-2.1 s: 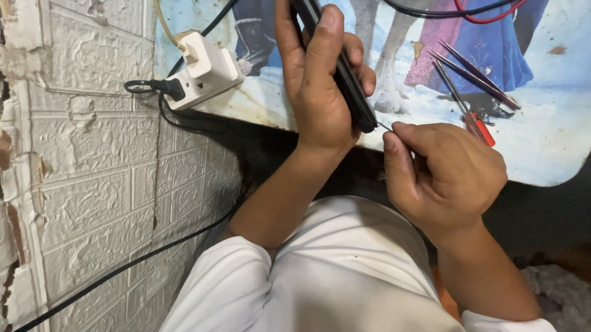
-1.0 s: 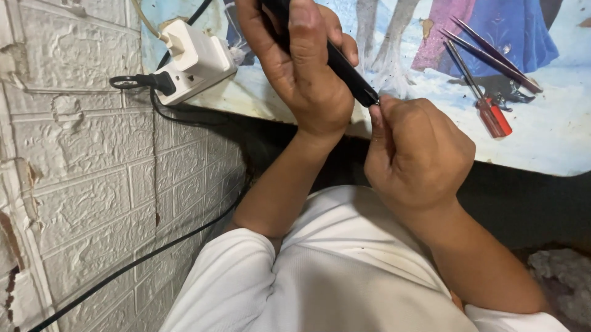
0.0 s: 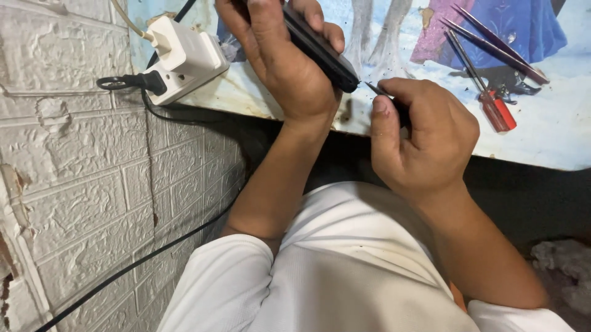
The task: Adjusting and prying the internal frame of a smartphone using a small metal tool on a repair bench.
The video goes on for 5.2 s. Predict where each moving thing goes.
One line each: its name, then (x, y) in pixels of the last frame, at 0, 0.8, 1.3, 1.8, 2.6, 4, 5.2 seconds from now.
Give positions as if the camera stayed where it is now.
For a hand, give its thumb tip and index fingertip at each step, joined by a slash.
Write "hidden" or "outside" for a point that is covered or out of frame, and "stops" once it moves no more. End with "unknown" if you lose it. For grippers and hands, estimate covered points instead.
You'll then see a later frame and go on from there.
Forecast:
black smartphone: (301, 35) (298, 14) hidden hidden (312, 22) (303, 26) (305, 22)
small metal pry blade with black handle: (388, 100) (357, 66) (371, 54) (385, 43) (373, 90) (363, 79) (367, 67)
right hand: (385, 100)/(384, 95) (371, 80)/(371, 83) (374, 70)/(377, 69) (410, 36)/(405, 37) (381, 87)/(375, 95) (369, 83)/(367, 86) (369, 68)/(369, 68)

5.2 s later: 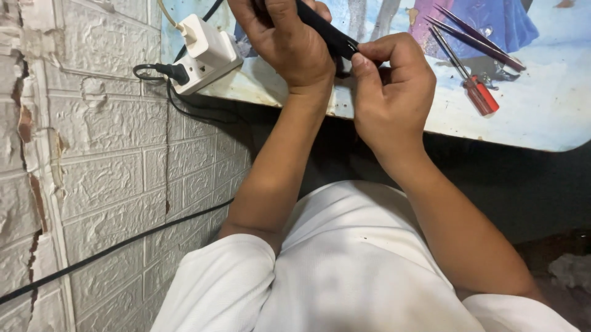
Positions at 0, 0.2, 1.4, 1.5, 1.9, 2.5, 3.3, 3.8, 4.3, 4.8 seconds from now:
black smartphone: (308, 15) (309, 14) (309, 18) (307, 16) (303, 12) (308, 16) (328, 11) (330, 18) (330, 22) (327, 14)
small metal pry blade with black handle: (362, 53) (364, 52) (361, 69) (360, 70) (351, 59) (359, 51) (409, 63) (401, 56) (383, 65) (383, 68)
right hand: (363, 54)/(363, 54) (364, 54)/(363, 54) (353, 60)/(349, 57) (352, 59)/(348, 57) (353, 56)/(349, 55) (353, 46)/(350, 43) (369, 71)/(389, 36) (376, 67)/(380, 43) (373, 73)/(378, 37) (366, 78)/(381, 45)

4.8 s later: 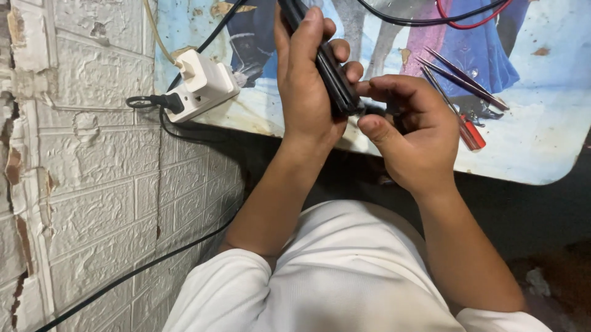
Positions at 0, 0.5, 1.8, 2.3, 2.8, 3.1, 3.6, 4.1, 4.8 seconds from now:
black smartphone: (325, 57) (330, 66) (325, 71) (329, 68) (342, 69) (333, 70) (313, 78) (323, 81) (318, 80)
small metal pry blade with black handle: (379, 109) (381, 132) (388, 115) (396, 103) (393, 119) (391, 128) (388, 142) (379, 143) (359, 120)
left hand: (315, 16)/(310, 5) (308, 19)/(309, 12) (327, 49)/(277, 3) (336, 62)/(280, 15) (368, 86)/(289, 23) (381, 99)/(286, 11) (367, 109)/(268, 26) (310, 83)/(294, 42) (298, 82)/(295, 51)
right hand: (362, 119)/(376, 86) (362, 128)/(375, 118) (389, 109)/(391, 114) (404, 96)/(398, 101) (414, 103)/(408, 107) (406, 117)/(400, 117) (399, 140)/(394, 133) (372, 130)/(376, 126) (359, 121)/(367, 124)

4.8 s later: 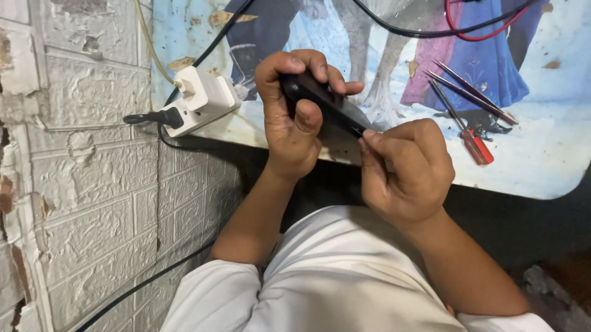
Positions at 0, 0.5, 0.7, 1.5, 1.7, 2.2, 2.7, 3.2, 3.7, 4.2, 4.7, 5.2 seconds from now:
black smartphone: (327, 103) (317, 101) (316, 101) (313, 100) (314, 99) (311, 93) (310, 91) (309, 97) (319, 92) (318, 96) (315, 94) (315, 93)
small metal pry blade with black handle: (366, 136) (359, 131) (354, 129) (347, 124) (349, 122) (345, 117) (352, 122) (353, 125) (361, 117) (357, 121) (353, 120) (336, 105)
left hand: (307, 107)/(303, 72) (299, 105)/(299, 72) (298, 105)/(298, 72) (296, 106)/(294, 72) (296, 105)/(292, 70) (296, 96)/(296, 63) (296, 98)/(292, 64) (294, 105)/(285, 70) (297, 96)/(287, 62) (285, 98)/(301, 66) (280, 95)/(301, 65) (289, 101)/(308, 71)
right hand: (366, 137)/(374, 142) (360, 130)/(365, 133) (357, 129)/(362, 131) (354, 125)/(356, 133) (353, 123)/(356, 131) (351, 118)/(354, 125) (348, 117)/(350, 123) (347, 117)/(350, 124) (351, 106)/(354, 108) (345, 109)/(348, 112) (355, 117)/(351, 116) (346, 109)/(344, 110)

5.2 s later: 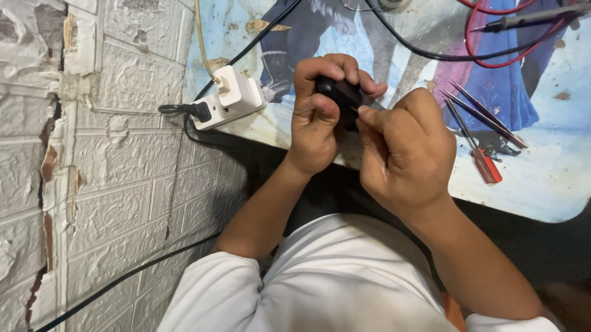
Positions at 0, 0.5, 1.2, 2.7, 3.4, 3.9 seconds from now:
black smartphone: (345, 98) (339, 99) (336, 101) (374, 94) (447, 66) (415, 106)
small metal pry blade with black handle: (360, 113) (355, 110) (362, 111) (423, 130) (447, 125) (450, 131)
left hand: (321, 103)/(340, 78) (323, 109)/(338, 80) (329, 114)/(330, 81) (405, 131)/(320, 24) (408, 114)/(424, 53) (421, 162)/(430, 65)
right hand: (369, 117)/(368, 117) (365, 112)/(365, 117) (359, 107)/(361, 113) (410, 142)/(413, 111) (423, 120)/(427, 106) (390, 148)/(434, 60)

